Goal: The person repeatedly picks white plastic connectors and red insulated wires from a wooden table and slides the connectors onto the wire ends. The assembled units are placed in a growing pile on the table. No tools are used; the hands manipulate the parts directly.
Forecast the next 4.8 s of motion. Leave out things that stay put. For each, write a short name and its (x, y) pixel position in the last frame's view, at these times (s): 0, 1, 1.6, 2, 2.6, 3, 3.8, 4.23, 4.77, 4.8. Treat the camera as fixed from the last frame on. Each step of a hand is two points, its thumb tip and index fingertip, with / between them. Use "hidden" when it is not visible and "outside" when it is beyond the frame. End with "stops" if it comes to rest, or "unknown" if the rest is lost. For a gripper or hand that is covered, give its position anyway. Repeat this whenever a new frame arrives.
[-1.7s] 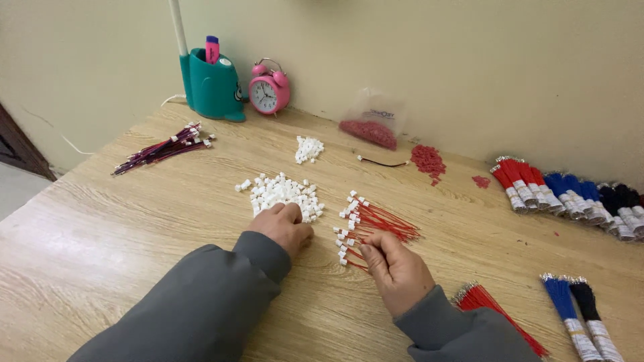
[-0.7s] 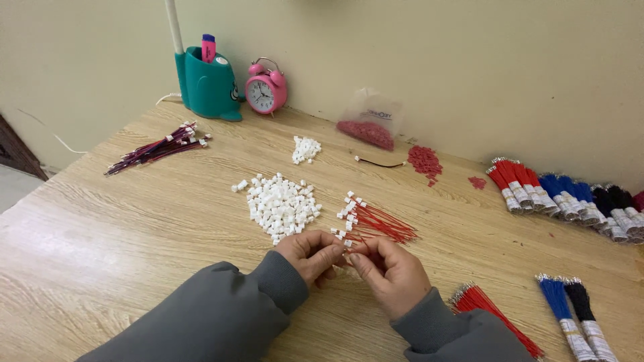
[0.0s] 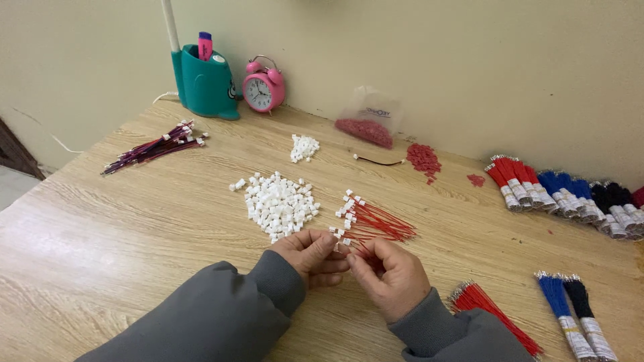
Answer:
few thin red wires: (357, 255) (353, 255) (353, 255) (367, 237) (358, 245) (350, 255) stops
left hand: (332, 238)/(336, 247) (332, 242)/(333, 246) (336, 246)/(334, 251) (281, 241)/(289, 233) (298, 243)/(299, 241) (339, 258)/(338, 252) (329, 255)/(334, 242) (328, 247)/(332, 239) (326, 252)/(332, 237) (326, 252)/(332, 236)
right hand: (351, 258)/(356, 265) (355, 260)/(360, 268) (350, 262)/(352, 264) (372, 245)/(367, 237) (359, 253)/(360, 258) (348, 261)/(348, 263) (351, 257)/(348, 253) (351, 258)/(351, 261) stops

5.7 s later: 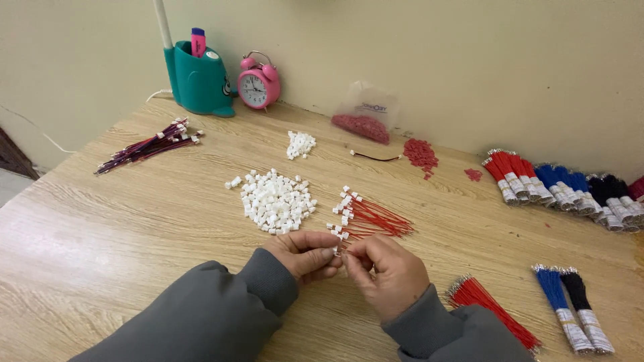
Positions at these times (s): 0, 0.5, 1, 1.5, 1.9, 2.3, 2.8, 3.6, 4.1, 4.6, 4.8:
white plastic connector: hidden hidden hidden hidden hidden hidden (331, 246) (339, 251) (343, 235) hidden hidden
few thin red wires: (345, 252) (348, 241) (352, 239) (356, 238) (351, 238) (347, 248) (345, 251) (345, 255) (354, 239) hidden hidden
left hand: (328, 255)/(333, 242) (288, 218)/(297, 208) (290, 234)/(294, 226) (285, 233)/(295, 226) (297, 240)/(301, 230) (324, 243)/(320, 248) (326, 237)/(332, 241) (333, 245)/(336, 250) (323, 237)/(319, 223) (324, 253)/(329, 239) (323, 256)/(331, 241)
right hand: (349, 255)/(348, 259) (359, 246)/(351, 241) (360, 246)/(352, 236) (362, 242)/(360, 242) (357, 246)/(354, 240) (348, 252)/(346, 249) (349, 254)/(348, 257) (349, 260)/(345, 261) (356, 241)/(353, 234) (508, 302)/(510, 293) (482, 309)/(501, 295)

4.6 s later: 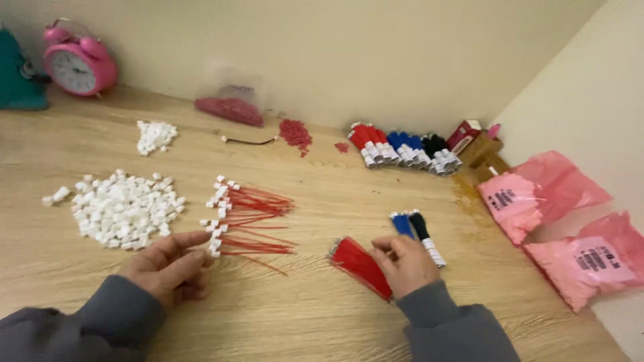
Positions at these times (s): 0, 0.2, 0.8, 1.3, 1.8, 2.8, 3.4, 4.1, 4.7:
small bunch of red wires: hidden hidden (357, 254) (366, 252) (372, 243) (449, 231) (280, 263) (268, 257) (275, 251)
left hand: (201, 254)/(206, 237) (200, 257)/(209, 238) (207, 261)/(215, 246) (209, 262)/(218, 251) (215, 263)/(223, 249) (389, 318)/(374, 252) (260, 252)/(257, 174) (155, 240)/(161, 230) (170, 232)/(176, 231)
right hand: (374, 250)/(376, 243) (358, 262)/(371, 246) (364, 255)/(370, 260) (360, 262)/(369, 263) (373, 251)/(373, 244) (453, 224)/(444, 219) (283, 267)/(268, 276) (255, 267)/(255, 266) (258, 261)/(261, 264)

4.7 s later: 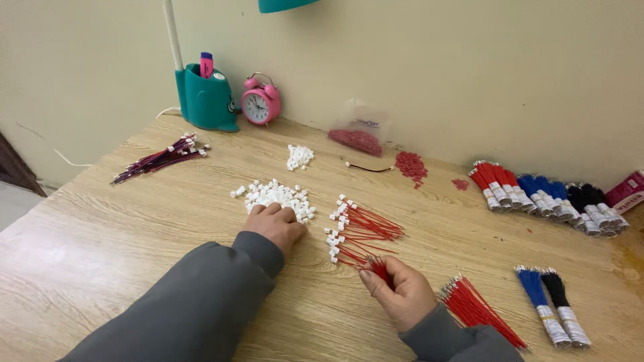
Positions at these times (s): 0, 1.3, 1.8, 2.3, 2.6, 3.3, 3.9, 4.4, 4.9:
left hand: (296, 233)/(299, 233) (353, 270)/(358, 271) (352, 271)/(352, 274) (349, 267)/(353, 270) (352, 269)/(354, 268) (337, 263)/(346, 252) (339, 269)/(344, 260) stops

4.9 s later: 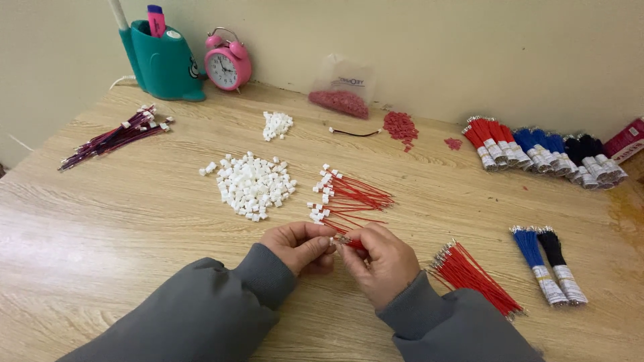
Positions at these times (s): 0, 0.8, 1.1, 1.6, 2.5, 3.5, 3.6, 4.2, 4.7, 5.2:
small bunch of red wires: (354, 243) (388, 227) (382, 228) (373, 228) (354, 241) (366, 244) (366, 244) (366, 245) (363, 248) (420, 223)
left hand: (326, 241)/(330, 234) (329, 230)/(332, 225) (333, 224)/(334, 209) (270, 217)/(270, 214) (340, 248)/(341, 249) (323, 228)/(327, 228) (322, 229)/(328, 228) (325, 234)/(330, 231) (330, 237)/(332, 235) (325, 222)/(328, 224)
right hand: (343, 247)/(346, 244) (387, 218)/(379, 218) (421, 208)/(415, 202) (369, 237)/(371, 232) (351, 251)/(350, 250) (351, 246)/(353, 248) (351, 245)/(350, 247) (351, 247)/(356, 253) (348, 247)/(352, 249) (404, 214)/(392, 212)

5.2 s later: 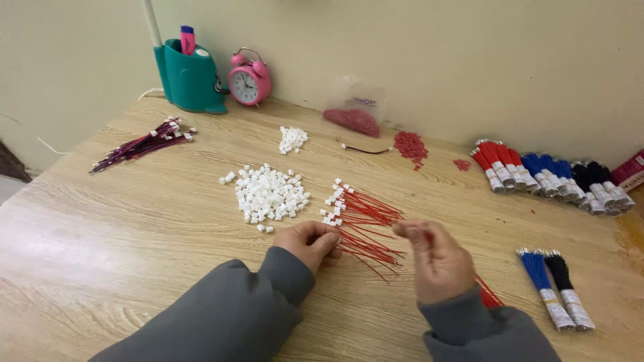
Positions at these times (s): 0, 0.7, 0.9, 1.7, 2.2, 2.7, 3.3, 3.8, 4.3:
white plastic connector: (270, 229) hidden hidden hidden hidden hidden (343, 244) (345, 251) (346, 252)
small bunch of red wires: (428, 238) (384, 260) (382, 260) (374, 266) (382, 260) stops
left hand: (335, 234)/(337, 236) (273, 228)/(268, 231) (294, 225)/(291, 224) (348, 255)/(350, 253) (342, 246)/(345, 245) (338, 248)/(345, 246) (337, 243)/(345, 237) (338, 243)/(342, 251) (340, 242)/(340, 253)
right hand: (413, 228)/(401, 227) (366, 259)/(366, 237) (364, 259)/(366, 254) (355, 265)/(361, 265) (362, 258)/(364, 261) (362, 259)/(363, 259) stops

